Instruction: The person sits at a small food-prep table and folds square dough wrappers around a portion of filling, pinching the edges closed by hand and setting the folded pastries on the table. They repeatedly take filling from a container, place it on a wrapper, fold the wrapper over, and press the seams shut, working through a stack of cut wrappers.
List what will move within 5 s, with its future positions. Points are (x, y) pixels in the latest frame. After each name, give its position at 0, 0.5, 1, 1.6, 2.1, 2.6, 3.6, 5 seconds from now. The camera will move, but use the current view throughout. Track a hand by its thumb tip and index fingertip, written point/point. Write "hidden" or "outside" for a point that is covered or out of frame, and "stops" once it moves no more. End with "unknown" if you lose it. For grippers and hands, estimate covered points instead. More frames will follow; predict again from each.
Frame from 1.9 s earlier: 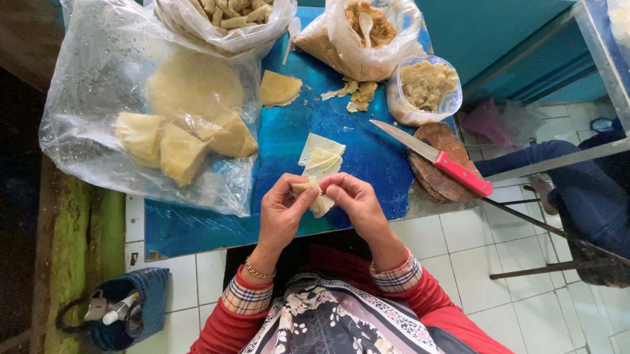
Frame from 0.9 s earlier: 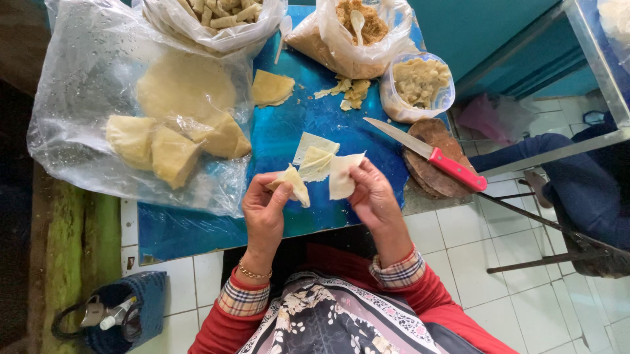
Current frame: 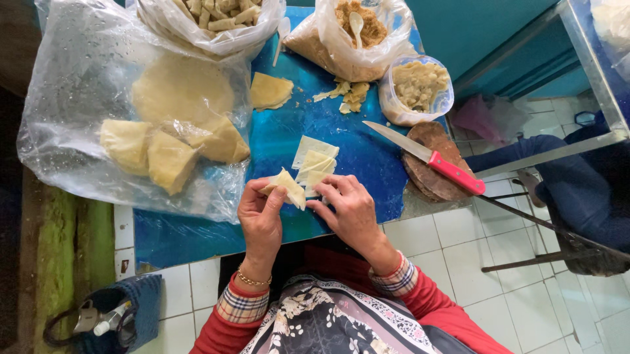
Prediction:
small stack of dough wrappers: (287, 187) (288, 188) (303, 193) (312, 194) (300, 190) (297, 186) (272, 132) (266, 137)
thin pale dough wrapper: (313, 185) (326, 185) (325, 191) (325, 191) (325, 191) (325, 191) (325, 191) (317, 189)
thin pale dough wrapper: hidden hidden hidden hidden (351, 169) (360, 155) (366, 157) (366, 157)
torn piece of dough wrapper: hidden hidden hidden hidden hidden hidden (354, 181) (380, 167)
left hand: (280, 190)/(274, 184) (281, 189)/(274, 184) (302, 195)/(299, 190) (311, 201)/(309, 192) (289, 191)/(292, 187) (282, 189)/(281, 182) (272, 147)/(258, 149) (304, 203)/(300, 203)
right hand: (312, 202)/(319, 189) (325, 201)/(317, 186) (318, 198)/(323, 187) (324, 195)/(329, 190) (367, 164)/(361, 159) (359, 169)/(361, 159) (353, 167)/(353, 163) (325, 198)/(328, 193)

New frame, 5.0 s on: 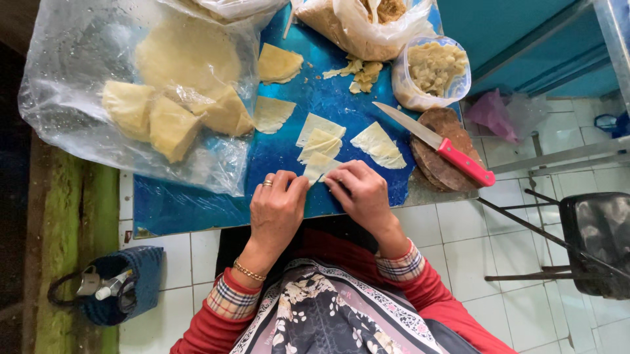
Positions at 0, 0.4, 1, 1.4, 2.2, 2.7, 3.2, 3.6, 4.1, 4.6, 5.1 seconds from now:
thin pale dough wrapper: (320, 168) (317, 178) (315, 178) (317, 176) stops
torn piece of dough wrapper: (387, 153) (387, 153) (387, 153) (387, 153) (369, 179) (330, 186) (329, 192) (350, 191) (402, 148) (378, 139) (378, 139)
left hand: (306, 185)/(303, 184) (309, 199)/(305, 191) (308, 201)/(308, 193) (312, 207)/(314, 187) (324, 204)/(324, 192) (322, 194)/(317, 188) (328, 193)/(325, 188) (301, 184)/(302, 183) (329, 181)/(318, 177) (316, 175)/(318, 171) (304, 197)/(316, 183)
right hand: (329, 181)/(331, 177) (328, 184)/(328, 181) (329, 181)/(328, 178) (320, 194)/(320, 184) (384, 174)/(381, 173) (345, 188)/(338, 174) (336, 191)/(335, 184) (358, 184)/(353, 184) (398, 151)/(404, 139) (339, 171)/(335, 165) (344, 198)/(328, 185)

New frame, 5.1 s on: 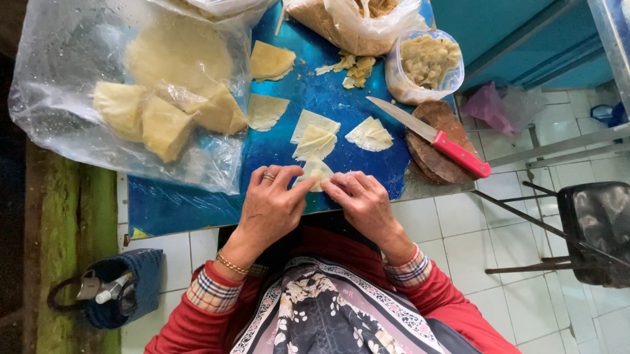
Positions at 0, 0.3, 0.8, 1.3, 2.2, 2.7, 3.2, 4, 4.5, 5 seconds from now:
white plastic spoon: (365, 6) (365, 6) (365, 6) hidden hidden (387, 3) (389, 3) (340, 161) (329, 173) (331, 172)
left hand: (301, 194)/(312, 180) (309, 196)/(317, 180) (315, 200)/(318, 186) (318, 200)/(320, 186) (314, 198)/(316, 185) (310, 195)/(317, 185) (309, 190)/(315, 182) (310, 182)/(314, 172) (307, 190)/(314, 181) (312, 195)/(317, 186)
right hand: (341, 195)/(324, 182) (347, 187)/(332, 176) (384, 9)/(394, 14) outside outside outside (405, 2)/(407, 2) (357, 160)/(355, 158) (345, 174)/(337, 167) (350, 176)/(345, 168)

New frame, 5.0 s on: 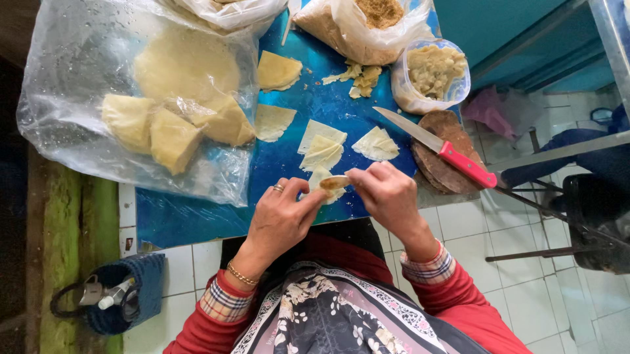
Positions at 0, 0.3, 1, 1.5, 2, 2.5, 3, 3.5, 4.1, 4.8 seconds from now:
white plastic spoon: (338, 182) (374, 119) (383, 11) stops
left hand: (318, 203)/(323, 195) (303, 198)/(307, 189) (309, 202)/(310, 194) (305, 182)/(313, 162) (308, 172)/(312, 149) (309, 171)/(313, 147) (311, 188)/(313, 180) (304, 190)/(305, 174) (306, 197)/(299, 196) (316, 209)/(317, 200)
right hand: (355, 184)/(350, 176) (393, 121)/(391, 123) (427, 118)/(434, 110) (368, 144)/(349, 132) (347, 126)/(331, 110) (347, 144)/(321, 134) (346, 179)/(320, 167) (347, 191)/(349, 181) (340, 194)/(343, 184) (328, 211)/(329, 194)

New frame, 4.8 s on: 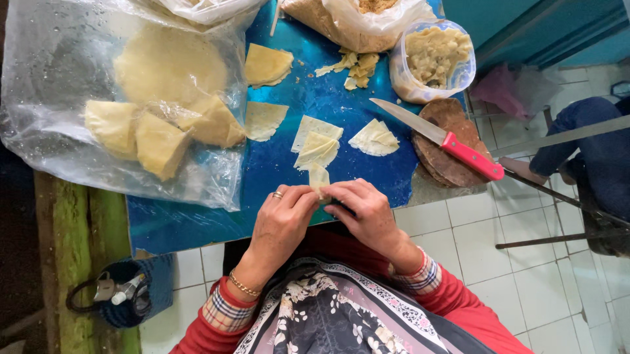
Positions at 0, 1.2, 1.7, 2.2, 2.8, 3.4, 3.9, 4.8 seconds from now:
thin pale dough wrapper: (319, 182) (322, 193) (324, 190) (324, 191) (318, 187) (324, 123) hidden hidden
left hand: (315, 205)/(315, 197) (319, 207)/(316, 204) (319, 193)/(315, 194) (319, 193)/(314, 193) (319, 190)/(317, 183) (327, 184)/(322, 178) (332, 191)/(328, 179) (317, 183)/(312, 173)
right hand: (328, 207)/(328, 190) (326, 201)/(330, 197) (325, 198)/(329, 192) (331, 195)/(332, 194) (330, 192)/(328, 181) (337, 129)/(332, 117) outside outside

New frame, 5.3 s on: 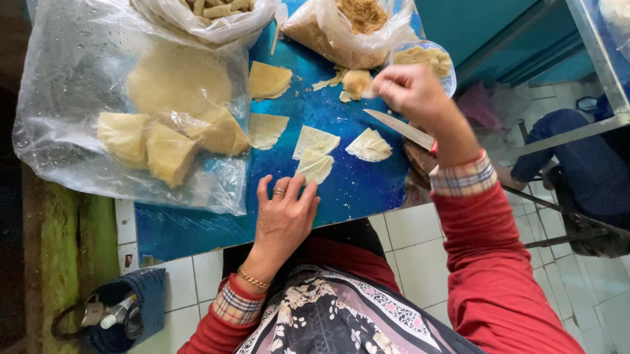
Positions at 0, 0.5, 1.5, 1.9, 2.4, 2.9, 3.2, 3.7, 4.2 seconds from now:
creased layered dough wrapper: (315, 167) (308, 184) (311, 183) (311, 183) (308, 183) (307, 188) (313, 194) stops
white plastic spoon: (361, 85) (323, 176) (377, 56) (364, 10) hidden hidden hidden hidden hidden
left hand: (316, 199)/(314, 184) (303, 214)/(300, 200) (305, 207)/(306, 188) (293, 199)/(289, 191) (289, 193)/(286, 192) (295, 193)/(289, 194) (302, 201)/(296, 201) (306, 204)/(303, 199) (312, 205)/(311, 202)
right hand: (379, 85)/(375, 90) (333, 174)/(338, 170) (399, 59)/(395, 65) (369, 7)/(370, 3) (322, 183)/(328, 175) (323, 188)/(325, 180) (329, 194)/(328, 185) (327, 199)/(334, 182) (328, 200)/(328, 195)

